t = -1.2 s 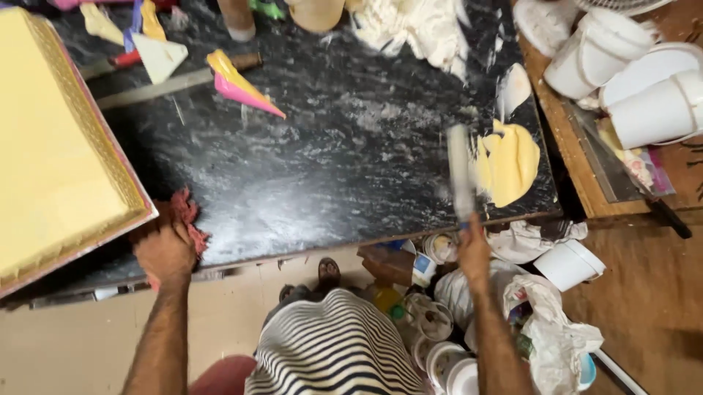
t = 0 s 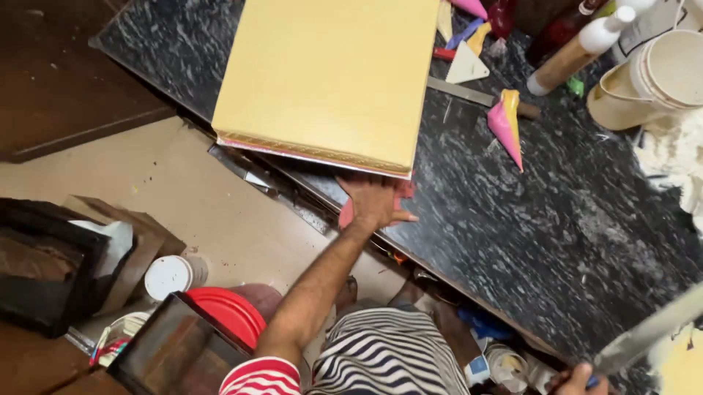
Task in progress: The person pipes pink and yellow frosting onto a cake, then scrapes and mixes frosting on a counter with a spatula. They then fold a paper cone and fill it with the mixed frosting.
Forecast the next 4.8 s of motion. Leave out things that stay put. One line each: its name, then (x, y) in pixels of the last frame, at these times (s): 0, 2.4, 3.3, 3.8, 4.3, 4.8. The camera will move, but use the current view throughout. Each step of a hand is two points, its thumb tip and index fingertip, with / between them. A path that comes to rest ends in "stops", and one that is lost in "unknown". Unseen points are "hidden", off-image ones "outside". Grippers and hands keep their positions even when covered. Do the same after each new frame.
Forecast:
blue-handled palette knife: (637, 340) outside (672, 329) outside (586, 336) outside
red cloth: (373, 200) hidden (337, 190) stops
right hand: (591, 361)/(583, 367) outside (661, 346)/(671, 334) outside (573, 384)/(583, 369) (688, 326)/outside

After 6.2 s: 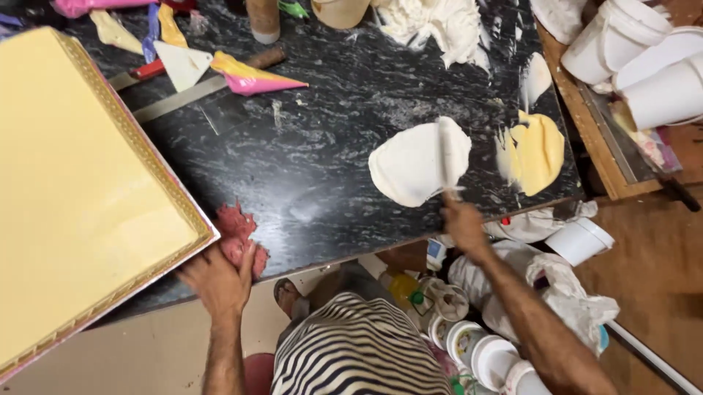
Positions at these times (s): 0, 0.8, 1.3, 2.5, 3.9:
blue-handled palette knife: (447, 176) (440, 194) (480, 180) (450, 210) (411, 197)
red cloth: (237, 236) (217, 240) (231, 238) (217, 237) (213, 259)
left hand: (256, 247)/(208, 228) (226, 240)/(208, 220) (233, 239)/(228, 222) (224, 237)/(209, 219) (193, 244)/(205, 248)
right hand: (446, 216)/(439, 210) (454, 225)/(448, 205) (471, 221)/(475, 212) (485, 256)/(481, 241) (429, 235)/(421, 210)

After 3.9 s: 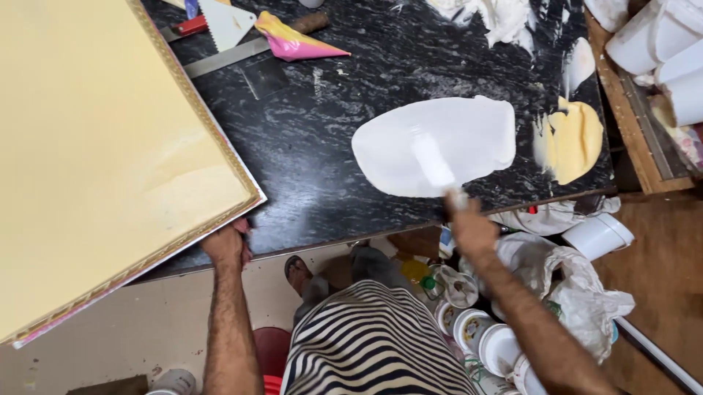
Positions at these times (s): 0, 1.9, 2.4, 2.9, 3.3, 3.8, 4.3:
blue-handled palette knife: (442, 178) hidden (444, 165) (466, 162) (474, 176) (493, 194) (466, 181)
red cloth: (241, 230) hidden (216, 207) stops
pink food colouring bottle: hidden outside outside (317, 77) (323, 194) (380, 146) (426, 114)
left hand: (225, 213)/(235, 218) outside unknown

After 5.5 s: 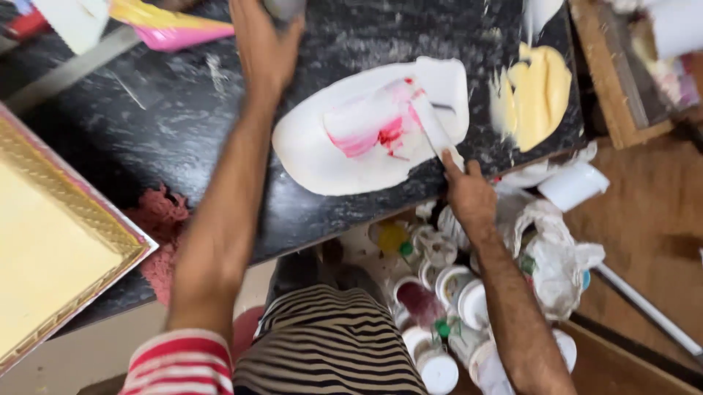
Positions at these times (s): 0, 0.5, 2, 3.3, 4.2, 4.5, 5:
blue-handled palette knife: (439, 140) (342, 176) (479, 144) (394, 197) (486, 146) (350, 197) (425, 143)
right hand: (447, 182)/(442, 158) (369, 218)/(355, 190) (470, 182)/(470, 156) (423, 240)/(408, 211) (484, 179)/(499, 157) (363, 236)/(375, 211) (430, 194)/(428, 162)

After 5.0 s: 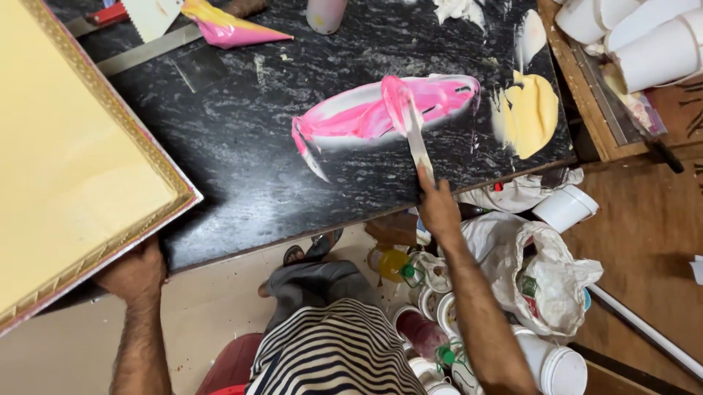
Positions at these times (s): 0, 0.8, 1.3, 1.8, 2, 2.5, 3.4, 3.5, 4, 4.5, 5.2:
blue-handled palette knife: (417, 148) (401, 126) (352, 194) (444, 160) (377, 192) (420, 155) (432, 168) (402, 179) (454, 163) (442, 150) (385, 189)
red cloth: hidden (174, 267) (168, 270) (161, 273) (162, 276) (161, 277) (162, 282) (161, 280) hidden hidden (155, 285)
left hand: (152, 226)/(125, 226) (153, 229)/(129, 229) (141, 229)/(115, 226) (142, 229)/(111, 230) (141, 232)/(109, 232) (137, 231)/(110, 234) (140, 233)/(112, 235) (136, 234)/(106, 236) (133, 231)/(109, 234) (140, 232)/(112, 236) (131, 237)/(102, 241)
right hand: (422, 197)/(421, 165) (409, 163)/(418, 142) (377, 228)/(370, 206) (440, 211)/(438, 184) (413, 222)/(405, 207) (431, 210)/(423, 175) (441, 198)/(441, 183) (430, 210)/(425, 185) (452, 207)/(454, 196) (434, 192)/(433, 182) (390, 226)/(385, 202)

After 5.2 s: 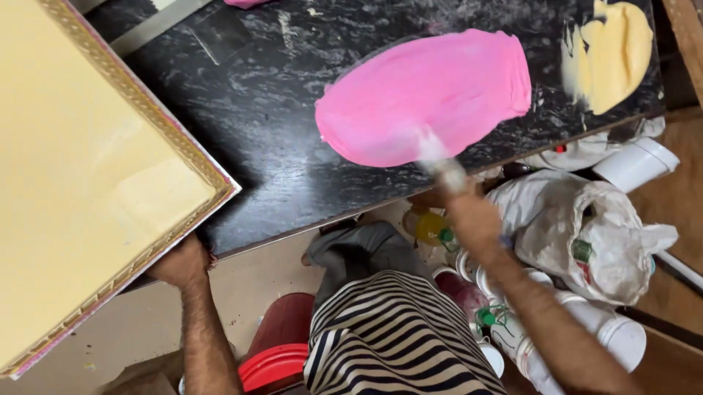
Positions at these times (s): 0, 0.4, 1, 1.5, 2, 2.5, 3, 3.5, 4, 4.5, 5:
blue-handled palette knife: (439, 162) (456, 179) (534, 140) (447, 176) (380, 170) (503, 121) (414, 124) (464, 136) (440, 154) (510, 131) (431, 164)
red cloth: (211, 261) (215, 259) hidden hidden hidden hidden (228, 248) (226, 242) stops
left hand: (185, 215)/(159, 219) (188, 215)/(164, 219) (190, 220)/(167, 214) (199, 214)/(174, 213) (210, 203)/(186, 199) (200, 190)/(175, 190) (195, 208)/(171, 208) (194, 197)/(165, 202) (189, 198)/(151, 202) (189, 196)/(151, 200) (193, 197)/(165, 199)
right hand: (444, 203)/(438, 177) (480, 193)/(469, 195) (546, 175)/(548, 147) (455, 210)/(470, 184) (395, 214)/(389, 184) (507, 175)/(513, 144) (425, 163)/(436, 136) (469, 191)/(472, 164) (443, 189)/(439, 177) (500, 185)/(505, 164) (470, 194)/(462, 187)

